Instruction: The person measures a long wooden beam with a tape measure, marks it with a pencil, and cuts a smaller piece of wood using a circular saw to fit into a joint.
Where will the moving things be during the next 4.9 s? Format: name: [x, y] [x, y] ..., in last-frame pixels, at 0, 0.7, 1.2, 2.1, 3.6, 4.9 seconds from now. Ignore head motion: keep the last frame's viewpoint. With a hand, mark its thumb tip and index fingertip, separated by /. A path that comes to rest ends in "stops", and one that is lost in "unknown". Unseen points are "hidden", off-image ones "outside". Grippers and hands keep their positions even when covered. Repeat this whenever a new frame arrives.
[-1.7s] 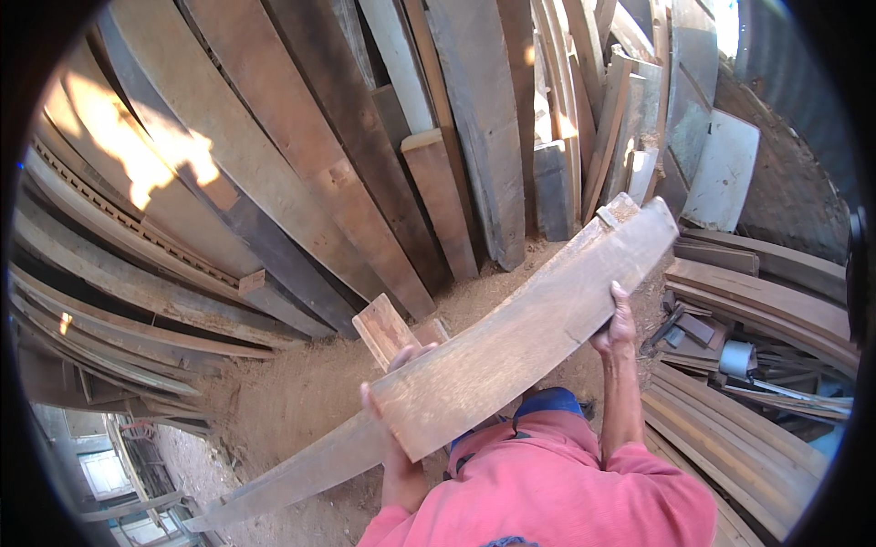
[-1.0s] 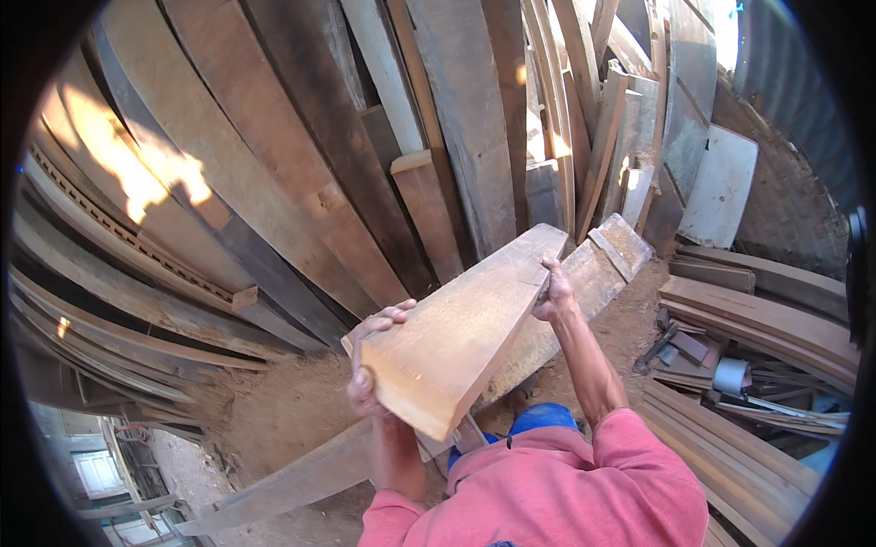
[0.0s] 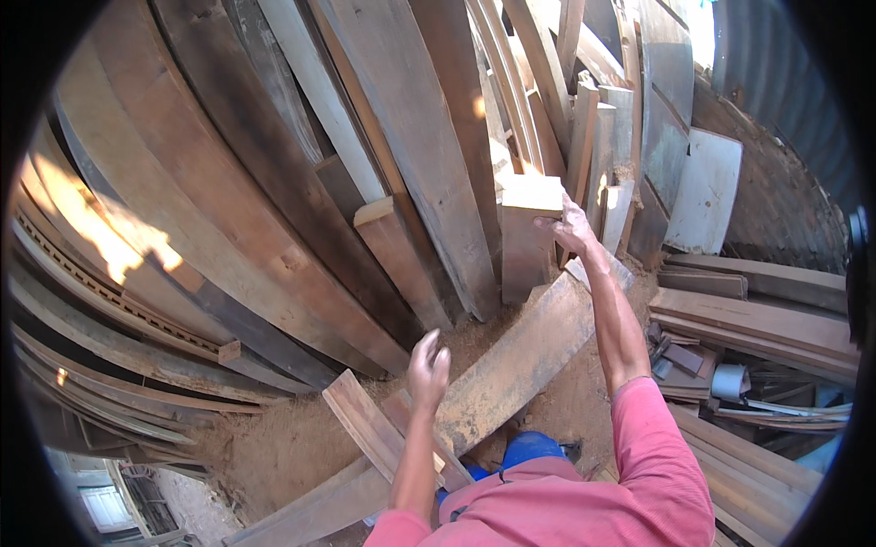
short thick wooden beam offcut: [530, 235] [514, 207] stops
long wooden beam: [328, 506] [328, 506] [328, 506] [328, 506] [342, 514] [376, 486]
homemade wooden square guide: [370, 427] [370, 427] [327, 483] [570, 309] [550, 337] [557, 319]
small reddish wooden support block: [427, 440] [427, 440] [427, 440] [427, 440] [397, 472] [387, 481]
left hand: [444, 352]/[436, 333] [388, 452]/[370, 456] [367, 464]/[369, 460] [385, 502]/[382, 502] [313, 536]/[319, 519] [360, 509]/[384, 504]
right hand: [538, 220]/[547, 187] [485, 279]/[489, 276] [433, 468]/[436, 452] [580, 315]/[581, 326] [448, 495]/[445, 475] [555, 351]/[559, 357]

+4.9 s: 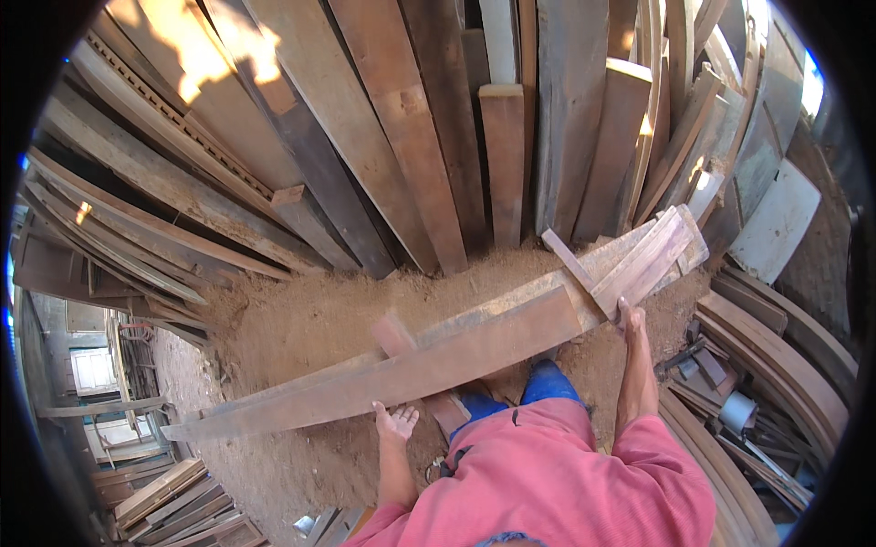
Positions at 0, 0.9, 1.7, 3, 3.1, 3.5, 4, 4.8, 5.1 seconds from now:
long wooden beam: [397, 379] [342, 401] [342, 401] [349, 393] [346, 394] [337, 389] [358, 386] [300, 405] [229, 422]
homemade wooden square guide: [637, 264] [414, 319] [413, 313] [436, 314] [438, 307] [440, 313] [431, 317] [288, 326] [284, 345]
left hand: [371, 400]/[394, 403] [366, 414]/[368, 392] [428, 406]/[419, 387] [341, 392]/[319, 373] [341, 391]/[321, 374] [332, 371]/[330, 369] [328, 371]/[325, 371] [332, 379]/[324, 369] [261, 398]/[246, 405]
right hand: [622, 297]/[621, 306] [469, 355]/[470, 349] [472, 348]/[486, 328] [471, 329]/[481, 329] [475, 330]/[486, 334] [477, 330]/[483, 331] [466, 339]/[467, 344] [299, 343]/[319, 321] [309, 355]/[316, 353]

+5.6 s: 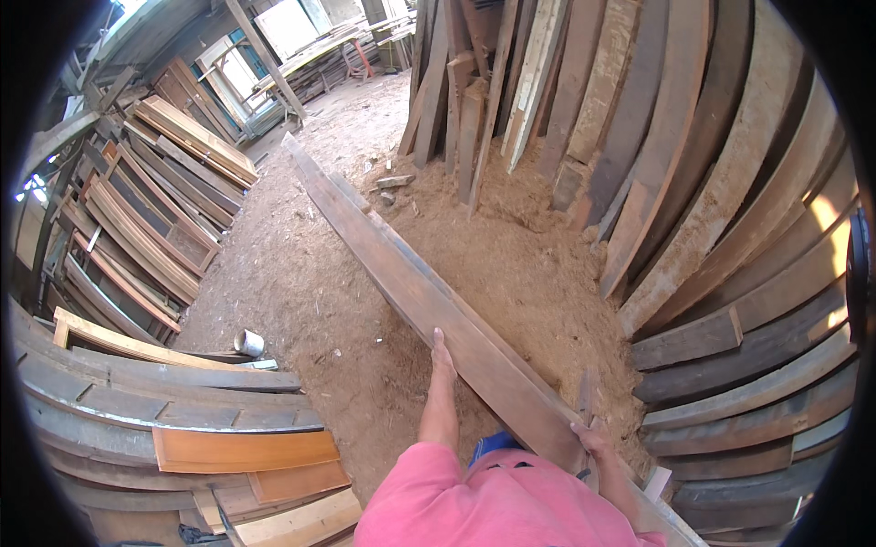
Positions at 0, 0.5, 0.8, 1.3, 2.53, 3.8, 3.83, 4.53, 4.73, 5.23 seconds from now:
long wooden beam: [445, 328] [567, 460] [598, 475] [635, 500] [629, 522] [639, 519] [637, 519] [638, 524] [627, 513] [611, 495]
homemade wooden square guide: [586, 408] [602, 436] [647, 459] [719, 502] outside outside outside outside outside [567, 546]
small reddish wooden support block: [657, 483] [657, 483] [657, 483] [657, 483] [630, 525] [636, 520] [634, 521] [635, 526] [640, 525] [611, 506]
left hand: [440, 328]/[450, 330] [464, 371]/[480, 369] [509, 409]/[526, 415] [550, 391]/[540, 399] [534, 413]/[523, 400] [572, 439]/[552, 422] [575, 442]/[556, 423] [557, 417]/[541, 399] [554, 415]/[533, 401] [563, 419]/[540, 406]
right hand: [574, 426]/[589, 418] [601, 464]/[609, 464] [634, 486]/[638, 490] [683, 537]/[679, 537] outside [591, 545]/[587, 543] [591, 545]/[587, 543] [589, 545]/[582, 544] [593, 544]/[588, 542] [560, 532]/[557, 532]

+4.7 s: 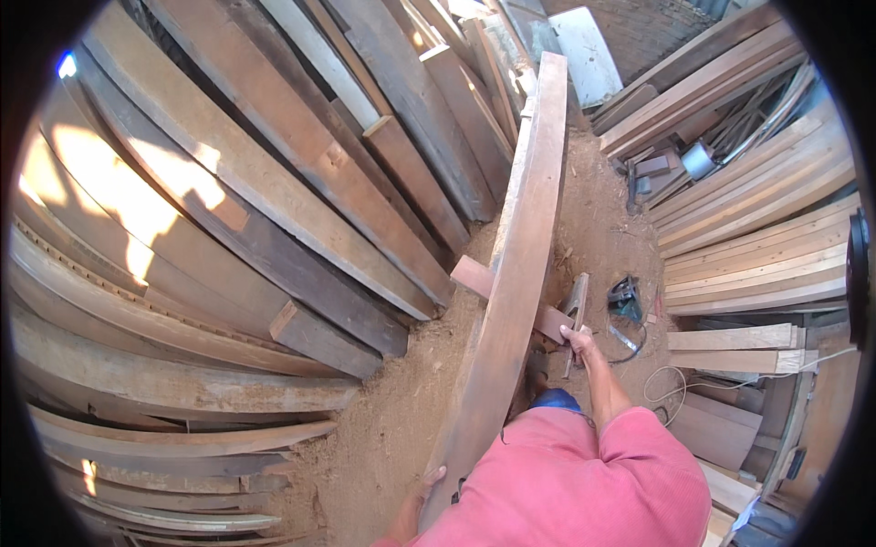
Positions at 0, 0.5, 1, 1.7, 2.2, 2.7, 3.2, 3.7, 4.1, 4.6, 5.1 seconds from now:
long wooden beam: [505, 328] [495, 354] [492, 356] [481, 359] [475, 363] [482, 346] stops
homemade wooden square guide: [576, 308] [567, 354] [599, 354] [608, 429] [609, 437] [592, 397] [569, 373] [537, 404] [519, 403] [529, 401] [529, 401]
small reddish wooden support block: [513, 299] [504, 363] stops
dark pencil: hidden [583, 336] [583, 336] [583, 336] [583, 336] [583, 336] [583, 336] [583, 336] [583, 336] [579, 338] [566, 367]
left hand: [440, 470]/[443, 473] [442, 455]/[446, 462] [446, 435]/[442, 432] [440, 437]/[441, 433] [440, 441]/[412, 431] [475, 447]/[444, 426] [482, 446]/[455, 423] [474, 460]/[437, 439] [462, 472]/[428, 449] unknown
right hand: [554, 328]/[555, 329] [554, 379]/[556, 375] [585, 366]/[586, 372] [603, 426]/[602, 432] [614, 428]/[608, 438] [591, 418]/[591, 426] [577, 398]/[577, 402] [555, 410]/[554, 417] [556, 417]/[559, 420] [587, 345]/[586, 340] [573, 371]/[586, 371]

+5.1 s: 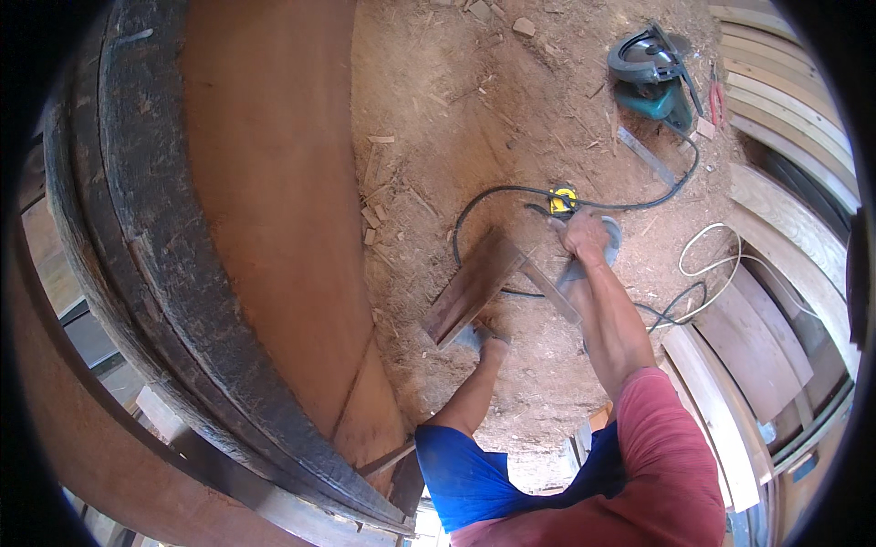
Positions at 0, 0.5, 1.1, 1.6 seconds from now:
yellow tape measure: [563, 202] [566, 244] [606, 526] outside
dark pencil: [541, 211] hidden hidden outside
right hand: [557, 216]/[584, 213] [556, 257]/[570, 217] [618, 509]/[598, 473] outside

